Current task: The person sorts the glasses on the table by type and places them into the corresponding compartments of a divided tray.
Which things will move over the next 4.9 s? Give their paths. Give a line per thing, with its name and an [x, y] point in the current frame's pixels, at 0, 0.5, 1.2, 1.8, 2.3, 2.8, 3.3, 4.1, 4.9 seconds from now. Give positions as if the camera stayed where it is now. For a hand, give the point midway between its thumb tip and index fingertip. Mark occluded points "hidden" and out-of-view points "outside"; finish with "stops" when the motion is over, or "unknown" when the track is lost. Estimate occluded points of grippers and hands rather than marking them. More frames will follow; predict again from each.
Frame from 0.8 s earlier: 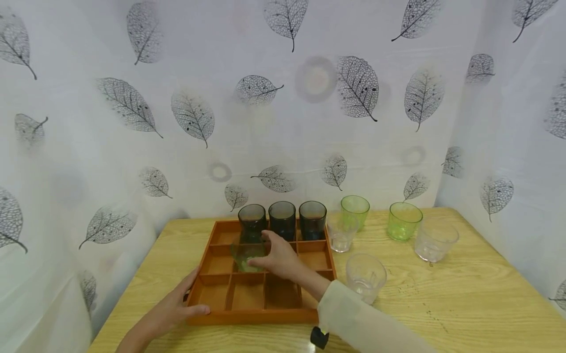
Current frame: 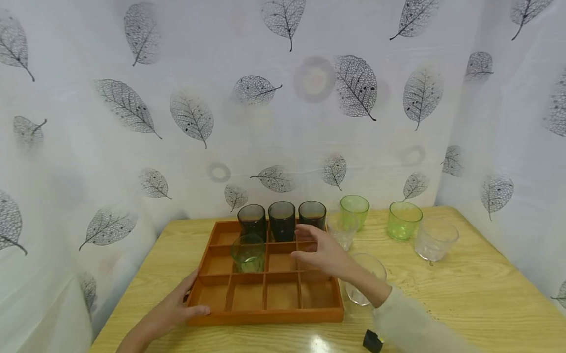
green glass: [403, 221] [403, 221] [403, 221] [403, 221] [403, 221] [403, 221] [402, 221] [404, 219] [393, 215]
right hand: [294, 239] [324, 235] [362, 238] [411, 219] [418, 207] [411, 206] [408, 212] [408, 210] [398, 208]

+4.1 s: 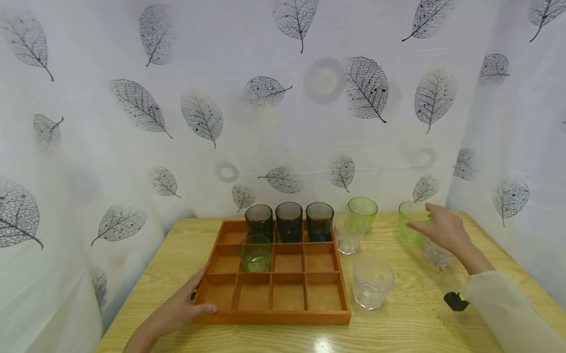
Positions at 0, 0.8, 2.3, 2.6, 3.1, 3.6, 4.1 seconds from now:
green glass: [414, 223] [404, 218] [321, 234] [304, 240] [292, 243] [290, 251] [289, 253]
right hand: [417, 213] [408, 211] [321, 225] [306, 229] [292, 235] [290, 244] [291, 248]

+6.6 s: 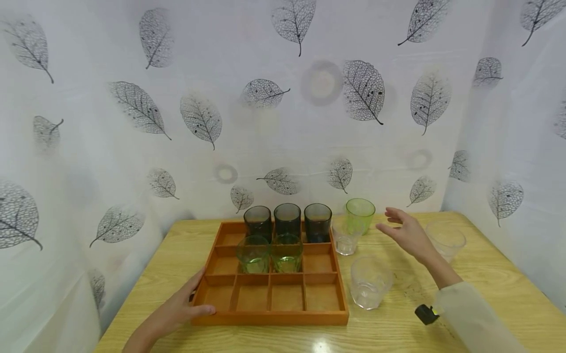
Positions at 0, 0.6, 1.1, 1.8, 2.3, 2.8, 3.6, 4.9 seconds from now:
green glass: [359, 216] [359, 216] [358, 215] [359, 216] [368, 218] [378, 219] [384, 226] [324, 240]
right hand: [381, 216] [374, 214] [367, 211] [364, 209] [374, 210] [385, 211] [392, 217] [328, 232]

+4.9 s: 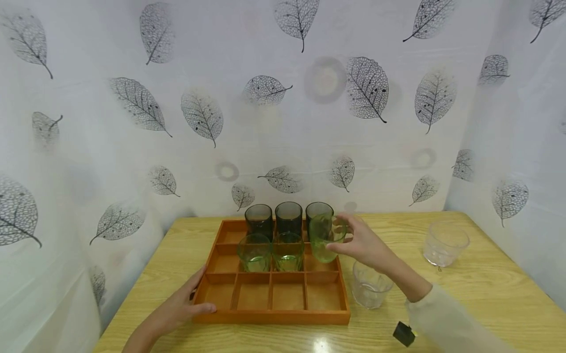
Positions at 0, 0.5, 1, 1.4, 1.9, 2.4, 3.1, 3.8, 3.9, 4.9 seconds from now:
green glass: [326, 239] [324, 247] [323, 250] stops
right hand: [330, 231] [328, 239] [327, 244] [328, 245] [337, 242] [359, 241] [375, 252] [374, 269] [374, 271] [373, 274]

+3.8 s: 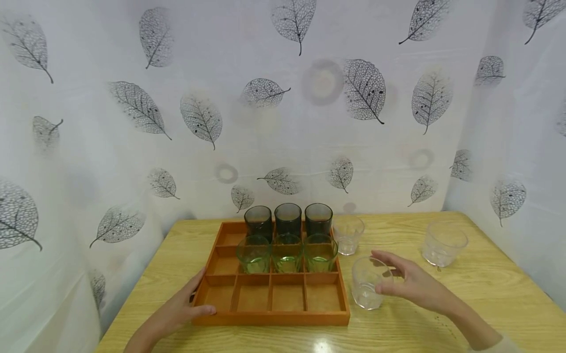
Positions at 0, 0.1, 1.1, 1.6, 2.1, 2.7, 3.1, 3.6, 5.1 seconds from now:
clear glass: [371, 283] [371, 283] [372, 284] [371, 275] [362, 275] [341, 273] [311, 277] [277, 276] [250, 288]
right hand: [373, 269] [373, 271] [372, 274] [370, 265] [360, 264] [339, 263] [310, 269] [276, 267] [250, 286]

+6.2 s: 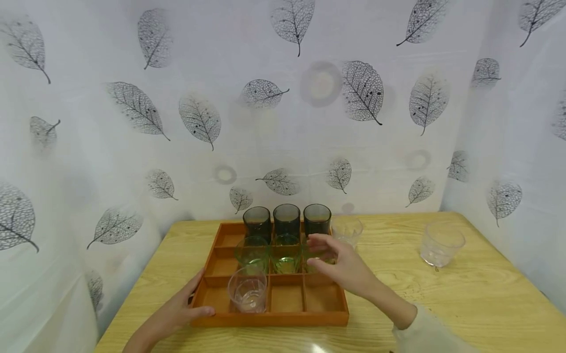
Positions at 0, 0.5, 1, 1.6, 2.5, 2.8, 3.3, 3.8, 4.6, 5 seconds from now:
clear glass: [348, 232] [348, 232] [348, 232] [348, 232] [346, 236] [346, 236] [351, 240] [362, 248] [353, 265] [336, 273]
right hand: [306, 250] [338, 243] [358, 234] [360, 228] [347, 226] [347, 226] [352, 228] [363, 235] [351, 257] [334, 264]

